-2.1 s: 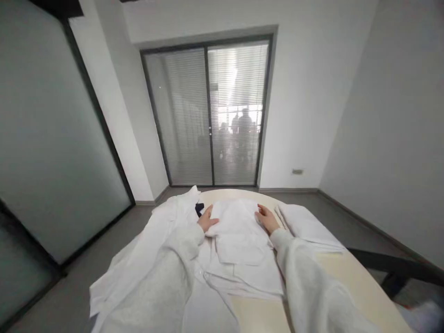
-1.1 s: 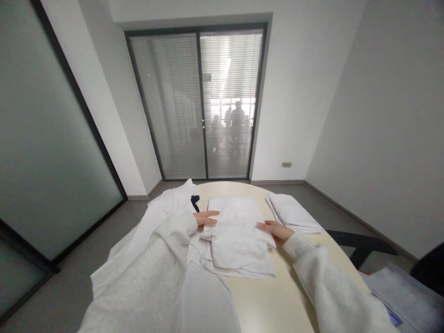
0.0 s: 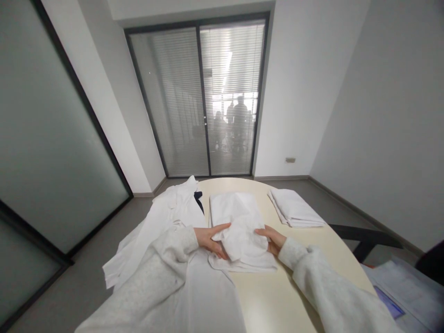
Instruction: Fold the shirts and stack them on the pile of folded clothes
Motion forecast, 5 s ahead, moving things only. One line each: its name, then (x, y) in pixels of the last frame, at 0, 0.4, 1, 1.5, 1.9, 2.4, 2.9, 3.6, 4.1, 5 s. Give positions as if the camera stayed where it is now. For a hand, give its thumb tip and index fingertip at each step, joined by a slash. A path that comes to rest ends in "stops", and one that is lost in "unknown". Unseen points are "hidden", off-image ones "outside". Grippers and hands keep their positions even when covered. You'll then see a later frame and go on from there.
white shirt: (240, 231) (240, 231) (240, 235) (240, 231) (238, 232) (232, 211) (231, 216) (234, 222) (232, 218) (234, 216)
left hand: (220, 250)/(227, 224) (222, 228)/(223, 222) (211, 252)/(218, 243) (213, 242)/(220, 241) (218, 220)/(219, 217) (222, 229)/(222, 211) (216, 221)/(222, 217) (228, 241)/(228, 235) (220, 243)/(223, 233) (216, 231)/(221, 233)
right hand: (255, 232)/(251, 227) (256, 233)/(251, 225) (271, 262)/(264, 256) (244, 259)/(239, 242) (241, 250)/(239, 250) (237, 220)/(236, 220) (230, 241)/(234, 227) (251, 237)/(250, 234) (251, 235)/(246, 230) (243, 236)/(243, 231)

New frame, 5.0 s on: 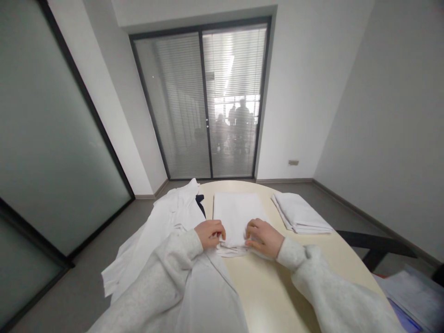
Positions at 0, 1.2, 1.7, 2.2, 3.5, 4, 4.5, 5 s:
white shirt: (237, 221) (243, 224) (243, 229) (239, 232) (238, 228) (239, 226) stops
left hand: (219, 237)/(223, 239) (230, 248)/(236, 232) (225, 218)/(219, 208) (223, 212)/(221, 211) (219, 212)/(219, 207) (218, 216)/(218, 207) (218, 210)/(216, 202) (219, 215)/(221, 207)
right hand: (247, 242)/(246, 237) (243, 254)/(237, 233) (254, 221)/(261, 209) (256, 220)/(257, 205) (251, 210)/(248, 208) (254, 210)/(252, 204) (257, 208)/(259, 209) (260, 209)/(257, 207)

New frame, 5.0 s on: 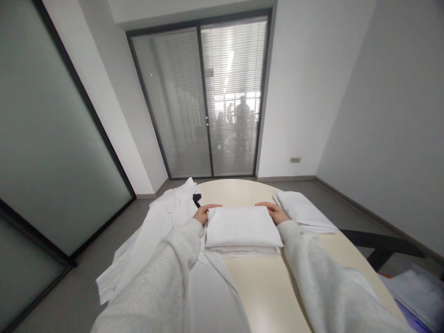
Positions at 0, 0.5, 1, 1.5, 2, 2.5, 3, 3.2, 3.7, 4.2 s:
left hand: (218, 215)/(221, 208) (220, 220)/(221, 220) (213, 210)/(220, 209) (228, 230)/(229, 213) (229, 219)/(232, 211) (237, 241)/(238, 213) (236, 235)/(236, 213) (237, 239)/(236, 214) (237, 239)/(236, 214) (232, 226)/(233, 211)
right hand: (261, 209)/(258, 207) (263, 212)/(260, 215) (231, 229)/(226, 217) (233, 230)/(229, 215) unknown

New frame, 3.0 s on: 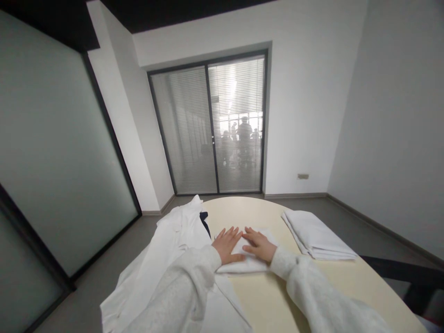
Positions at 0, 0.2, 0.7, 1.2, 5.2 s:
white shirt: (246, 253) (246, 253) (246, 253) (257, 252) (319, 226)
white shirt: (164, 250) (164, 250) (164, 250) (164, 250) (189, 258)
left hand: (245, 259)/(243, 234) (246, 264)/(244, 235) (246, 264)/(243, 235) (240, 249)/(240, 232) (184, 206)/(185, 203)
right hand: (242, 251)/(244, 233) (251, 241)/(257, 225) (263, 234)/(265, 218) (263, 234)/(261, 230) (230, 211)/(230, 214)

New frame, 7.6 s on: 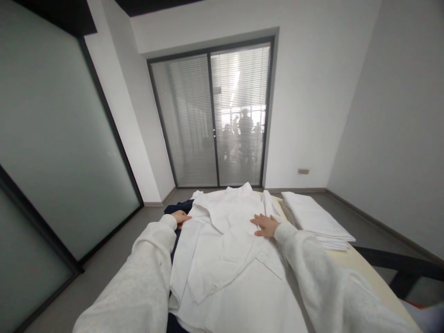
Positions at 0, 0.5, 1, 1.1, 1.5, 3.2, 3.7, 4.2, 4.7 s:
white shirt: (232, 259) (229, 262) (223, 262) (227, 258) (227, 258) (231, 256) stops
left hand: (194, 219)/(190, 221) (189, 224)/(189, 219) (184, 224)/(182, 225) (185, 217)/(183, 219) (191, 221)/(193, 213) (191, 207)/(190, 206) (193, 212)/(193, 213) (224, 233)/(217, 242) (228, 264)/(221, 260)
right hand: (256, 235)/(251, 222) (237, 250)/(239, 237) (252, 265)/(245, 243) (253, 265)/(245, 243) (214, 315)/(201, 282) (257, 223)/(262, 216) (265, 219)/(268, 211) (269, 227)/(274, 217) (272, 225)/(274, 217)

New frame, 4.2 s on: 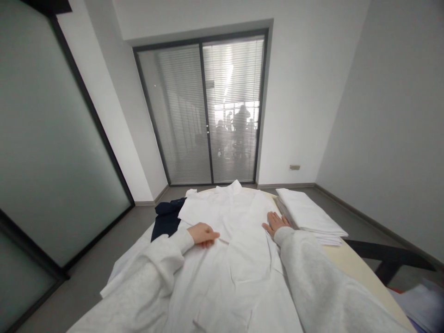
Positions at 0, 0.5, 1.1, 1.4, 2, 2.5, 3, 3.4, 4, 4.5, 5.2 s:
white shirt: (226, 256) (227, 256) (228, 255) (229, 255) (233, 258) (233, 257) (232, 257) (226, 248) (233, 254) (235, 247) (237, 256)
left hand: (218, 233)/(211, 243) (223, 267)/(216, 263) (223, 262)/(220, 258) (210, 269)/(214, 262) (209, 268)/(202, 257) (211, 261)/(205, 256) (206, 243)/(199, 240) (189, 207)/(183, 210) (188, 209)/(184, 215) (197, 209)/(195, 205) (211, 226)/(205, 230)
right hand: (264, 224)/(268, 214) (266, 222)/(268, 214) (267, 223)/(266, 215) (275, 226)/(269, 216) (270, 263)/(270, 242) (286, 265)/(278, 258) (255, 271)/(246, 247) (224, 273)/(218, 254) outside/(160, 325) (197, 254)/(195, 257) (230, 225)/(229, 222)

